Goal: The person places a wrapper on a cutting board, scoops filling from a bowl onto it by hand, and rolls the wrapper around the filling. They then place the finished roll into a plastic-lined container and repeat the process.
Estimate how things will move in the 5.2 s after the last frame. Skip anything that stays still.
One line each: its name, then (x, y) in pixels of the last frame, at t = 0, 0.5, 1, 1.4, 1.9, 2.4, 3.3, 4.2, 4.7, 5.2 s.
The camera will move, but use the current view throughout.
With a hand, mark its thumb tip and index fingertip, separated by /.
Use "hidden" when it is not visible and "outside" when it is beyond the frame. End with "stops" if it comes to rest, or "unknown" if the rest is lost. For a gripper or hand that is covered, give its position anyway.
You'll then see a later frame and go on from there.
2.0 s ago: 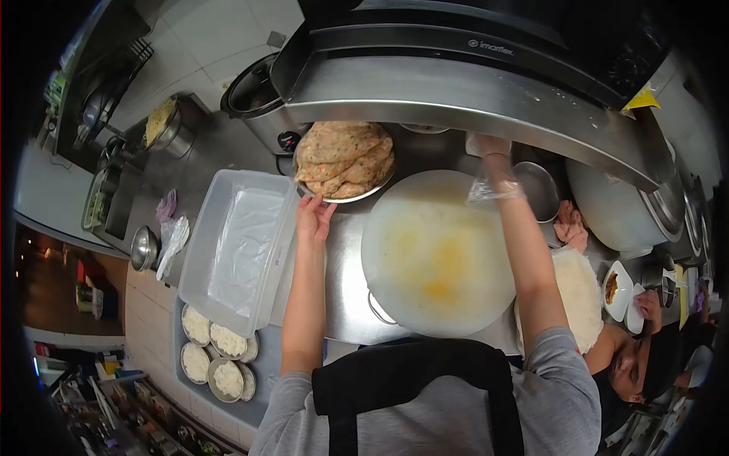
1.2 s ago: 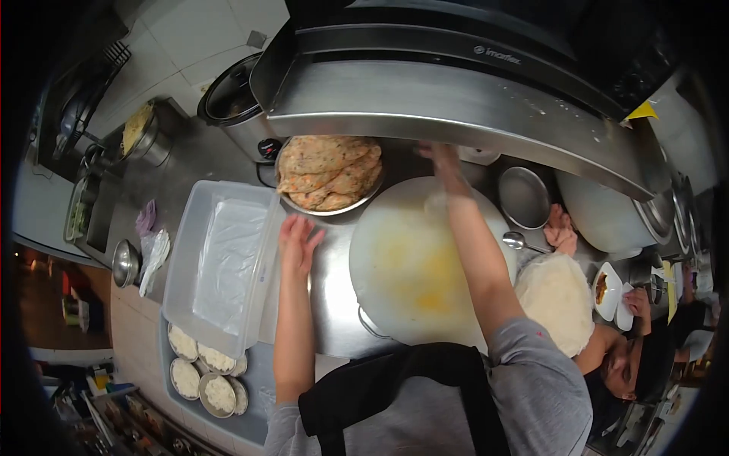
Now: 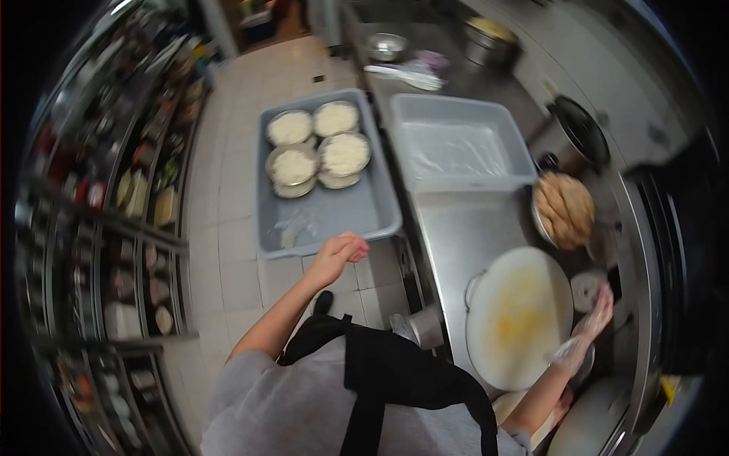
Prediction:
steel mixing bowl: hidden hidden hidden hidden outside outside outside outside (318, 7) (197, 105)
left hand: (356, 240)/(361, 254) (183, 247)/(187, 240) (181, 193)/(187, 182) (213, 110)/(216, 102) (246, 49)/(251, 43) outside outside outside outside (212, 100)/(220, 97)
right hand: (602, 290)/(601, 283) (323, 184)/(318, 179) (266, 126)/(260, 130) (205, 99)/(219, 86) (286, 18)/(290, 16) (324, 73)/(326, 78) (345, 44)/(348, 51) (317, 38)/(319, 42) (249, 58)/(252, 68) (191, 121)/(192, 136)

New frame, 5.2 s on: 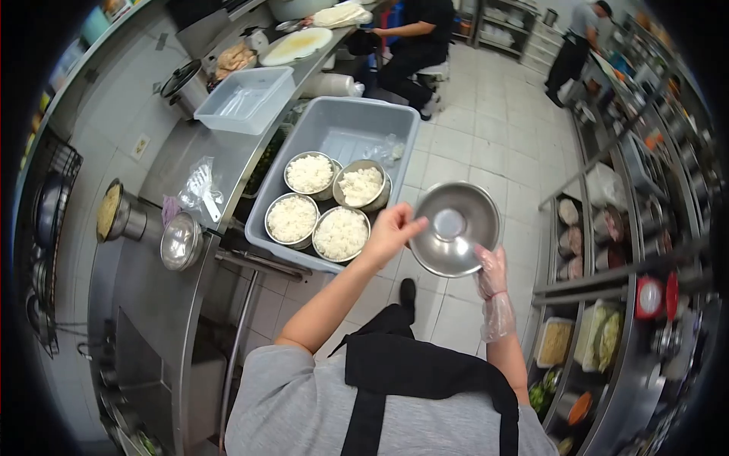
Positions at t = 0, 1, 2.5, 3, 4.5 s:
steel mixing bowl: (453, 229) (519, 130) (253, 22) hidden (257, 16)
left hand: (420, 215)/(405, 223) (407, 71)/(395, 68) (315, 48)/(311, 51) (258, 35)/(247, 41) (291, 65)/(281, 68)
right hand: (475, 243)/(475, 227) (514, 120)/(512, 120) (250, 20)/(249, 24) (253, 26)/(250, 31) (280, 39)/(277, 41)

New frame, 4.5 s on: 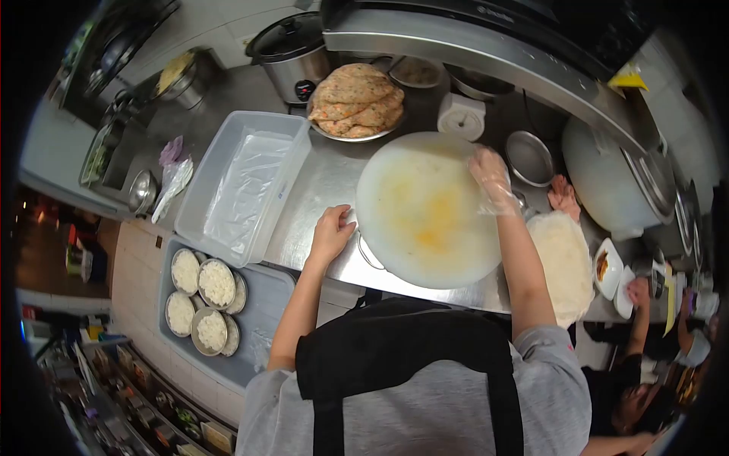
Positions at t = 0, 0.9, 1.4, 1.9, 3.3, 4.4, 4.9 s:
left hand: (352, 225)/(349, 205) (342, 229)/(348, 214) (350, 219)/(358, 204) (340, 220)/(346, 193) (270, 260)/(262, 226) (320, 253)/(324, 224) (306, 265)/(303, 241)
right hand: (464, 162)/(468, 155) (467, 184)/(484, 171) (519, 215)/(518, 203) (481, 139)/(489, 117) (501, 210)/(503, 191) (355, 92)/(368, 73) (372, 102)/(367, 80)

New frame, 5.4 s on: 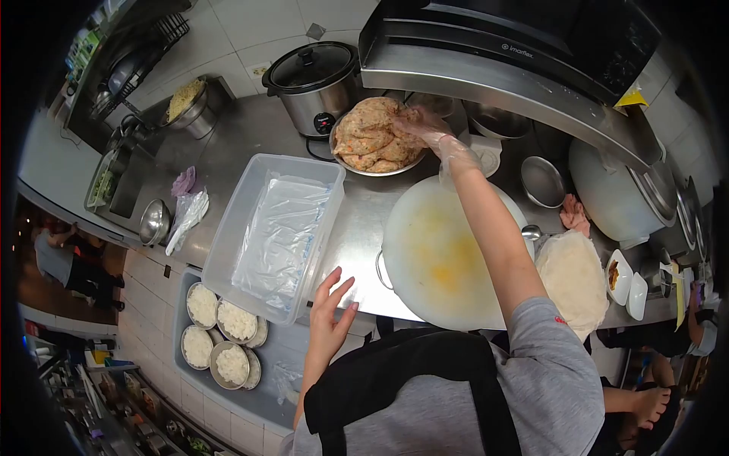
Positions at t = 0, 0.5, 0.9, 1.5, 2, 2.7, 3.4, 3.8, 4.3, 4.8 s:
portion of meat filling: (404, 120) (384, 103) (414, 101) (489, 116) (490, 122) stops
left hand: (356, 304)/(353, 280) (349, 323)/(345, 299) (355, 327)/(351, 303) (399, 323)/(403, 296) (408, 318)/(414, 291) (413, 320)/(419, 292) (399, 316)/(403, 288) (409, 317)/(414, 288) (418, 320)/(425, 293) (406, 323)/(410, 295)
right hand: (399, 122)/(406, 111) (378, 97)/(382, 94) (421, 72)/(410, 70) (482, 107)/(486, 88) (529, 115)/(528, 102) (512, 109)/(513, 95) (492, 106)/(500, 89) (494, 103)/(501, 96) (500, 87)/(496, 90) (495, 90)/(489, 82)

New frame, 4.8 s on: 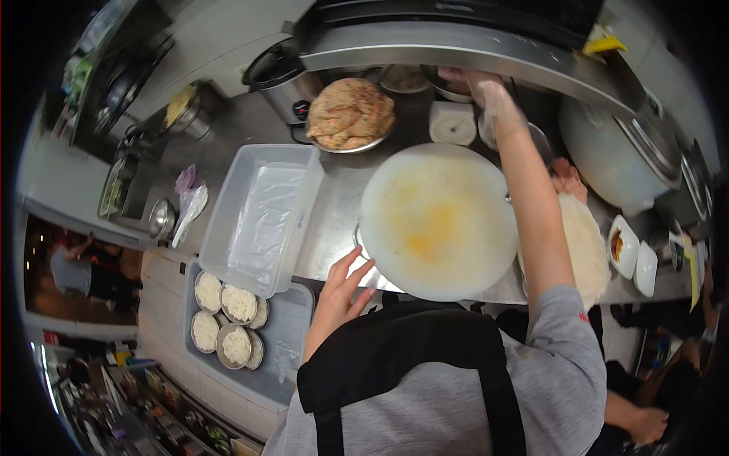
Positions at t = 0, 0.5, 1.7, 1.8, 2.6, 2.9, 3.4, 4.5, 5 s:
thin round wrapper: hidden hidden (579, 257) (579, 255) (579, 247) (594, 241) (584, 155) (428, 234) (424, 204)
left hand: (369, 289)/(369, 261) (344, 282)/(349, 254) (557, 264)/(553, 264) (561, 264)/(557, 263) (573, 262)/(570, 260) (608, 216)/(605, 212) (582, 66)/(577, 68) (411, 212)/(423, 197) (396, 222)/(406, 211)
right hand: (448, 52)/(443, 46) (348, 104)/(361, 89) (588, 290)/(593, 285) (575, 288)/(580, 279) (549, 286)/(557, 285) (536, 290)/(545, 292) (583, 263)/(586, 254) (444, 219)/(446, 177) (477, 218)/(473, 208)

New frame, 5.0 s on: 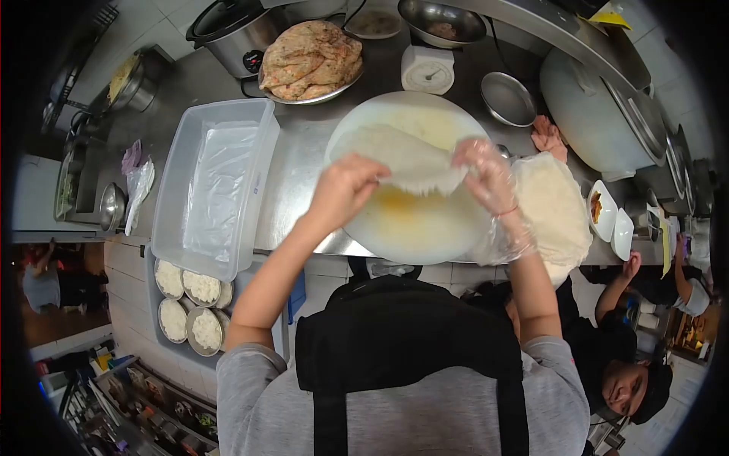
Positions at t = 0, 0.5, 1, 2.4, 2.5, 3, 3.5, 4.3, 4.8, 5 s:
thin round wrapper: (401, 160) (405, 181) (406, 182) (406, 182) (406, 182) (406, 182) (412, 183) stops
portion of meat filling: (442, 30) (442, 30) (442, 30) (442, 30) (442, 30) (442, 30) (442, 30) (445, 31) (477, 62) (491, 77)
left hand: (371, 181)/(382, 169) (297, 341)/(299, 340) (302, 366)/(305, 364) (293, 376)/(295, 377) (293, 367)/(295, 369) (329, 208)/(328, 202) (372, 155)/(365, 150) (357, 174)/(358, 160) (349, 180)/(348, 165) (360, 200)/(361, 184)
right hand: (463, 175)/(459, 164) (459, 210)/(460, 202) (458, 208)/(458, 202) (459, 207)/(460, 200) (459, 209)/(459, 201) (466, 205)/(463, 197) (466, 180)/(473, 171) (441, 29)/(441, 10) (512, 7)/(504, 3) (498, 84)/(475, 63)

